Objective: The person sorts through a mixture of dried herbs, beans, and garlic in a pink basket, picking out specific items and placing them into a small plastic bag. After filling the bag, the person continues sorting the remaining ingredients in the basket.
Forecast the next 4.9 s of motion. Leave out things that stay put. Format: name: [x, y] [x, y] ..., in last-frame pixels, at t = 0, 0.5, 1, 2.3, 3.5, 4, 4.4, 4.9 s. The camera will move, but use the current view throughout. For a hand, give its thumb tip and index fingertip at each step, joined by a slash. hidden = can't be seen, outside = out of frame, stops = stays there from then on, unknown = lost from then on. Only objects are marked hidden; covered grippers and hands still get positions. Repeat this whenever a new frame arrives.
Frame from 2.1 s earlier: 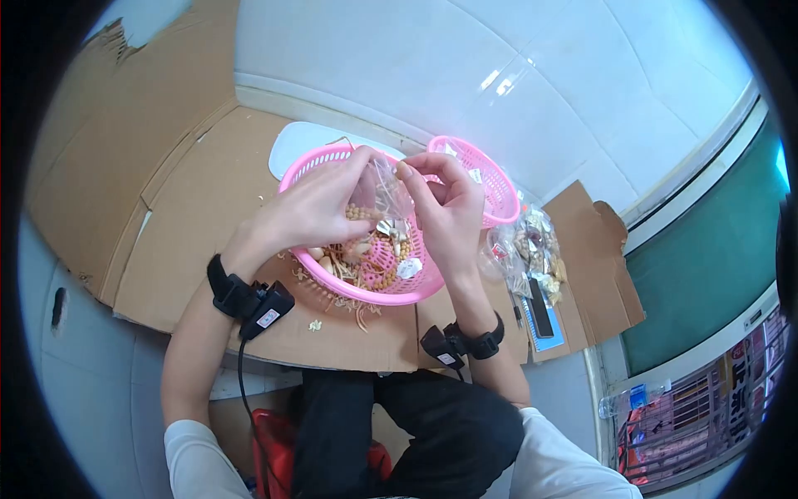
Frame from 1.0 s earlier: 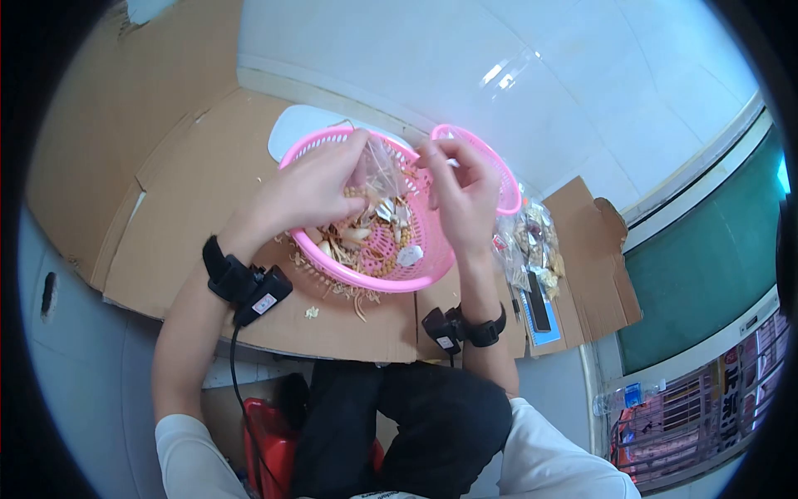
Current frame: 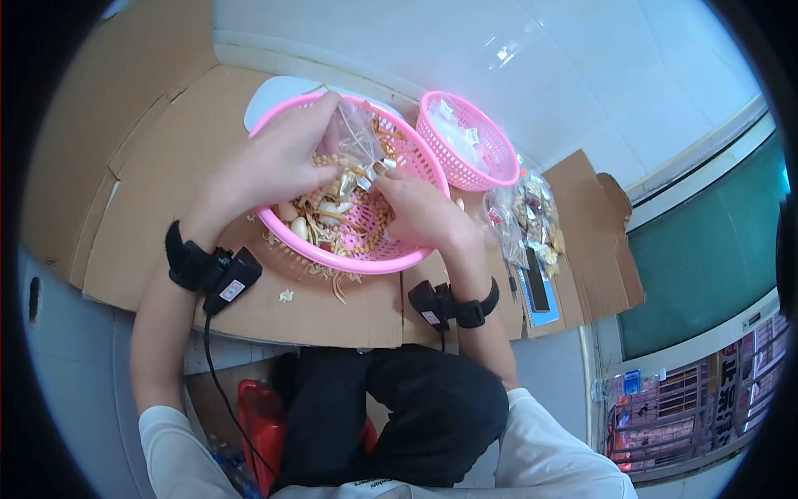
small clear plastic zip bag: [350, 141] [350, 142] [370, 134] [352, 160] [310, 168] hidden hidden hidden
left hand: [336, 166]/[327, 131] [335, 169]/[334, 125] [371, 167]/[359, 118] [346, 182]/[349, 125] [335, 193]/[346, 134] [333, 195]/[344, 147] [339, 186]/[343, 140] [342, 192]/[351, 139]
right hand: [398, 222]/[377, 195] [390, 223]/[377, 204] [386, 220]/[373, 213] [366, 211]/[371, 207] [380, 189]/[377, 184] [405, 159]/[406, 153] [391, 218]/[388, 211] [384, 225]/[378, 216]

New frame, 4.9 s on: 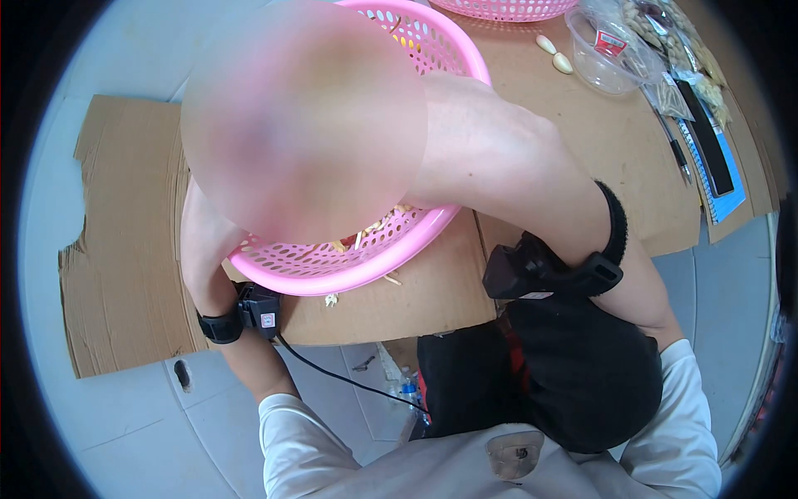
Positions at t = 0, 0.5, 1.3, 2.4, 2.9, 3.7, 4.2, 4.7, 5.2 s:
left hand: [311, 159]/[280, 93] [314, 161]/[279, 85] [314, 172]/[282, 98] [307, 152]/[283, 103] [310, 155]/[284, 102] [312, 153]/[286, 106] [312, 153]/[287, 107] [313, 151]/[288, 108] [311, 157]/[288, 100]
right hand: [395, 159]/[383, 149] [375, 146]/[372, 133] [304, 116]/[303, 98] [409, 144]/[401, 138] [399, 144]/[389, 137] [390, 160]/[385, 148] [388, 166]/[383, 149] [374, 151]/[373, 134] [310, 120]/[308, 103]

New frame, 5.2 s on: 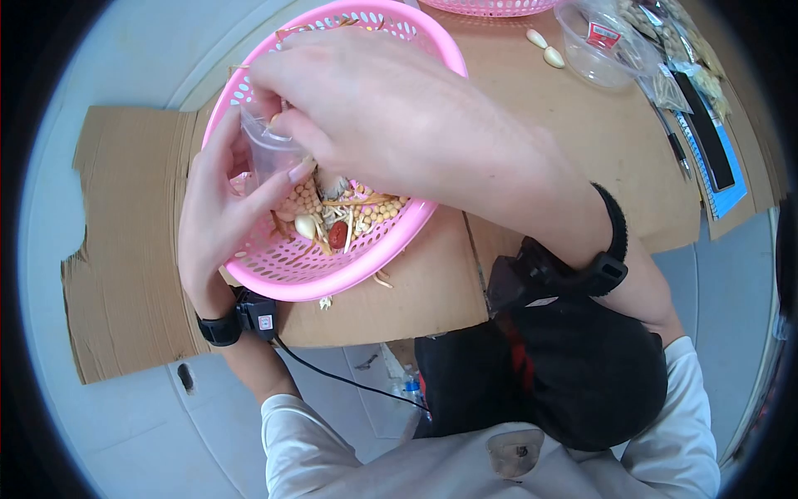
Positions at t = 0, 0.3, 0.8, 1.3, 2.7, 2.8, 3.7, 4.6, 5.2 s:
left hand: [300, 164]/[276, 107] [300, 174]/[282, 113] [293, 152]/[270, 104] [298, 162]/[273, 111] [306, 178]/[288, 120] [308, 178]/[290, 121] [294, 153]/[273, 113] [299, 165]/[279, 118] [304, 174]/[288, 123]
right hand: [294, 129]/[293, 111] [303, 144]/[304, 137] [369, 139]/[368, 132] [384, 165]/[377, 155] [310, 153]/[310, 140] [309, 151]/[312, 139] [383, 172]/[376, 160] [344, 134]/[354, 116] [309, 137]/[320, 135]

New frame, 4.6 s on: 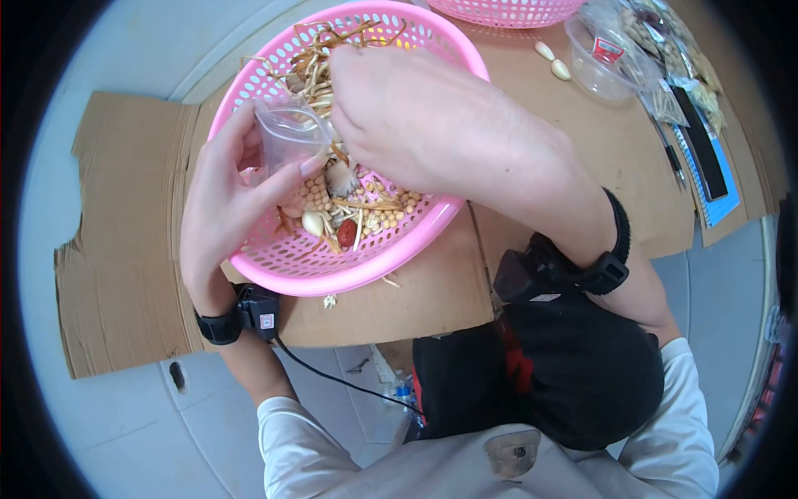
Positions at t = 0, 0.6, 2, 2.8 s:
right hand: [360, 132]/[369, 115] [328, 131]/[336, 131] [405, 168]/[401, 161] [313, 122]/[316, 128]

